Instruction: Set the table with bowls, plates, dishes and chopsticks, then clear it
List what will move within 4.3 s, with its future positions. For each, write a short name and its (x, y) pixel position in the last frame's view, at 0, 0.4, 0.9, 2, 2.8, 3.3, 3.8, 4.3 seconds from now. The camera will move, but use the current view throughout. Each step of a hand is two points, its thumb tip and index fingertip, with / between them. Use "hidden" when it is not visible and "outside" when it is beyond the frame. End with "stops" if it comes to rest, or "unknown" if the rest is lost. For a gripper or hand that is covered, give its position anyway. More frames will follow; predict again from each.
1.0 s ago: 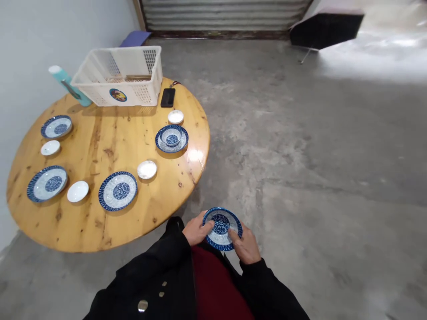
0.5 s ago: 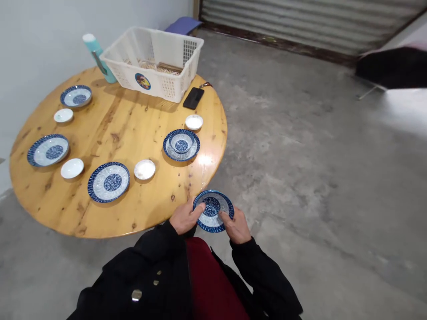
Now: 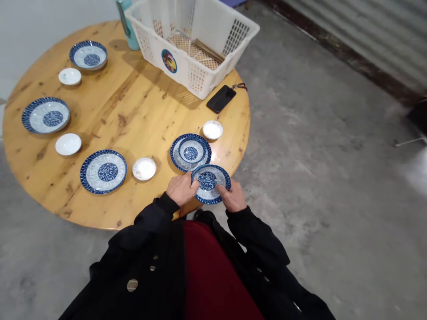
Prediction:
stack of blue-and-white bowls: (210, 183) (199, 152) (189, 155) (184, 156) (221, 172) (297, 161) (297, 125) (270, 24)
left hand: (194, 178)/(192, 179) (185, 151)/(183, 155) (180, 149)/(175, 146) (182, 143)/(181, 145) (220, 160)/(215, 153) (313, 149)/(299, 142) (321, 102)/(303, 106) outside
right hand: (217, 184)/(215, 184) (207, 148)/(206, 151) (202, 144)/(203, 144) (191, 144)/(189, 142) (239, 166)/(229, 155) (329, 151)/(310, 146) (325, 109)/(306, 112) outside

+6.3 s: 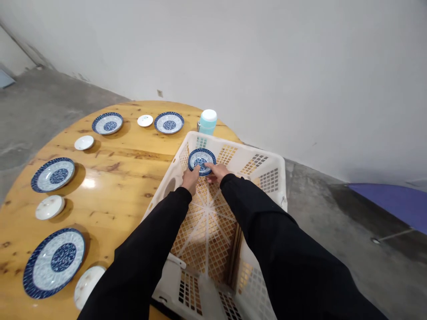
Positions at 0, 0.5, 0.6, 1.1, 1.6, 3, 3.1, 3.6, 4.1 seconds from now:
stack of blue-and-white bowls: (202, 162) (208, 168) stops

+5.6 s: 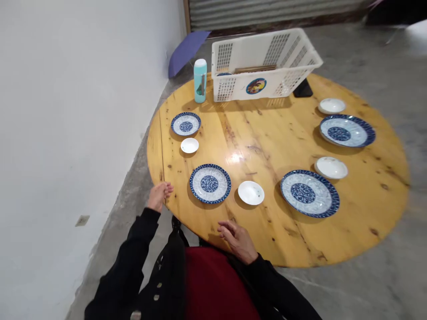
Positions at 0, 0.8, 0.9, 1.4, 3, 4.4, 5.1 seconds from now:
blue-and-white plate: (185, 124) (188, 122) (188, 121) (190, 119) (210, 181) (248, 265) (322, 277)
right hand: (220, 227)/(216, 227) (195, 208)/(197, 213) (195, 207)/(197, 212) (209, 192)/(209, 194) (222, 188)/(229, 190) (286, 313)/(283, 300) (386, 311)/(371, 297)

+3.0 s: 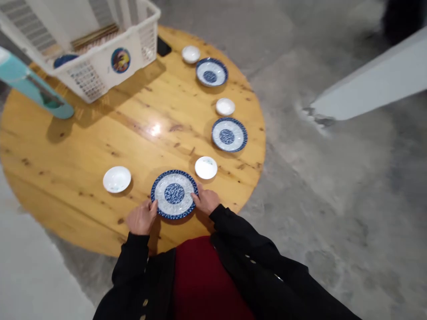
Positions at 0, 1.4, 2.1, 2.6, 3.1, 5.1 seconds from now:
blue-and-white plate: (175, 194) (308, 247) (313, 178) (270, 127) (252, 118) (305, 105)
left hand: (157, 201)/(152, 211) (265, 229)/(251, 235) (277, 180)/(274, 186) (245, 144)/(247, 148) (229, 141)/(227, 146) (274, 121)/(265, 125)
right hand: (192, 193)/(197, 187) (298, 230)/(287, 223) (305, 174)/(295, 172) (273, 122)/(271, 127) unknown

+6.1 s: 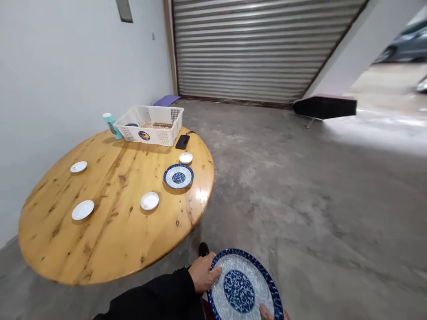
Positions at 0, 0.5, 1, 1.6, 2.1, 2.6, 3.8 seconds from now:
blue-and-white plate: (242, 290) (242, 213) (201, 177) (183, 175) (181, 177) (181, 178) (199, 165)
left hand: (220, 269)/(219, 269) (222, 203)/(221, 208) (187, 181)/(189, 185) (173, 180)/(173, 182) (171, 185)/(170, 188) (171, 185)/(165, 188) (189, 165)/(185, 169)

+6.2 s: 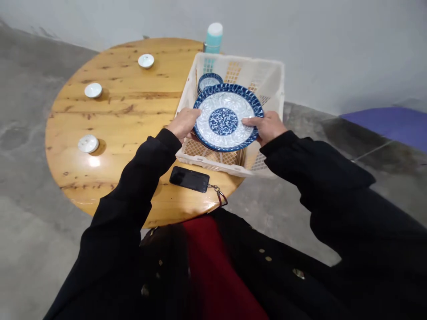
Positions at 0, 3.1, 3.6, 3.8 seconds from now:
blue-and-white plate: (227, 118) (206, 143) stops
left hand: (201, 113)/(204, 120) (128, 210)/(131, 206) (87, 292)/(99, 279) (67, 301)/(84, 286)

